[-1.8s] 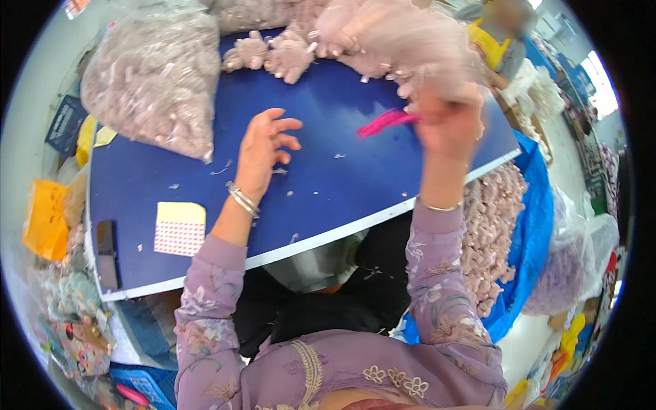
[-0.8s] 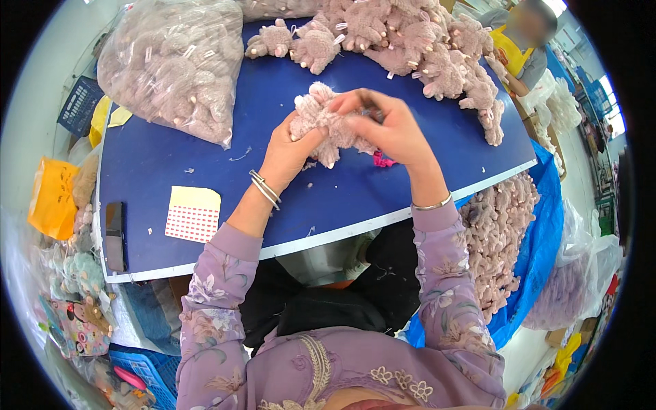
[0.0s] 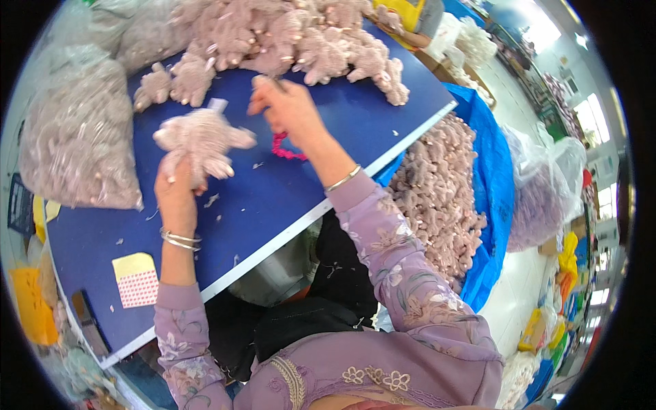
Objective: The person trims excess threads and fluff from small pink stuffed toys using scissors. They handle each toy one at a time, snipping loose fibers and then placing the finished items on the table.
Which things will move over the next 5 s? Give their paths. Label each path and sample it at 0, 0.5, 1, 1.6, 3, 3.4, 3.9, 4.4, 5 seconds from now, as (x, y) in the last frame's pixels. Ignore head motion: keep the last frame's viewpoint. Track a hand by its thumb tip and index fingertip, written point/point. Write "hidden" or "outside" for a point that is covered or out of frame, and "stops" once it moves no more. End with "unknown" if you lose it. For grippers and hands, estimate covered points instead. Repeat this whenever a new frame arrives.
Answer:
small scissors with pink cord: (278, 86) (249, 108) (241, 123) (246, 114) (264, 102) (251, 108) (244, 128) (236, 146) (237, 123)
pink plush bunny: hidden hidden hidden hidden (237, 131) (226, 148) (205, 150) (189, 147) (197, 144)
left hand: (186, 157)/(190, 150) (208, 156)/(214, 158) (195, 151)/(200, 142) (190, 155)/(184, 148) (204, 158)/(198, 144) (204, 157)/(186, 140) (195, 155)/(194, 150) (188, 156)/(186, 148) (188, 155)/(187, 150)
right hand: (257, 83)/(257, 97) (235, 117)/(233, 127) (224, 142)/(226, 131) (233, 136)/(230, 126) (261, 122)/(261, 120) (244, 129)/(241, 128) (227, 140)/(228, 134) (216, 165)/(216, 142) (218, 136)/(225, 141)

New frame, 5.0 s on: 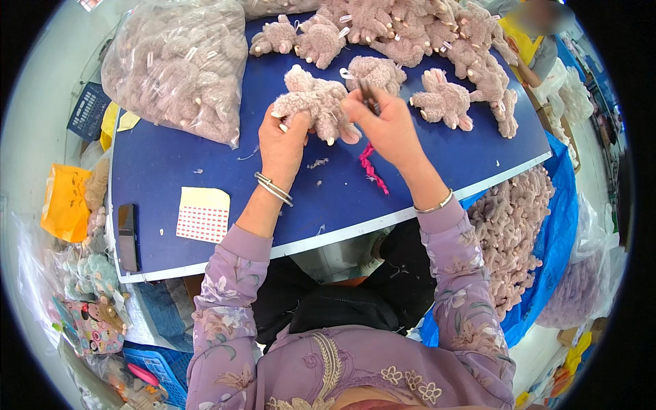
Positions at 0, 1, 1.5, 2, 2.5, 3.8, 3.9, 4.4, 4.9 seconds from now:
small scissors with pink cord: (369, 98) (347, 116) (352, 118) (395, 136) (369, 95) (358, 105) (358, 104) (375, 98) (552, 112)
pink plush bunny: (316, 105) (315, 102) (316, 102) (323, 107) (328, 112) (350, 144) (350, 144) (339, 130) (613, 129)
left hand: (305, 112)/(303, 106) (305, 113)/(300, 105) (311, 118)/(305, 110) (309, 118)/(306, 112) (300, 114)/(307, 104) (337, 140)/(337, 138) (335, 138)/(336, 138) (317, 120)/(309, 101) (285, 102)/(297, 99)
right hand: (347, 104)/(351, 111) (342, 124)/(357, 125) (340, 121)/(354, 129) (371, 152)/(370, 159) (358, 101)/(350, 106) (347, 112)/(345, 125) (348, 112)/(345, 125) (356, 112)/(352, 110) (575, 113)/(556, 81)

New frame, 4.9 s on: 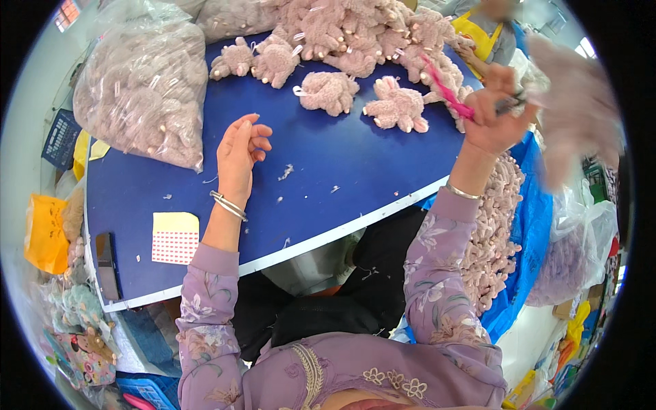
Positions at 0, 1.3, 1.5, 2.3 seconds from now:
small scissors with pink cord: (507, 104) (331, 119) (364, 87) (353, 90)
pink plush bunny: (396, 106) (299, 151) (320, 148) (290, 116)
left hand: (245, 123)/(257, 118) (302, 161)/(300, 141) (307, 166)/(307, 173) (292, 140)/(298, 164)
right hand: (532, 101)/(508, 73) (313, 127)/(316, 131) (340, 92)/(348, 99) (332, 98)/(332, 107)

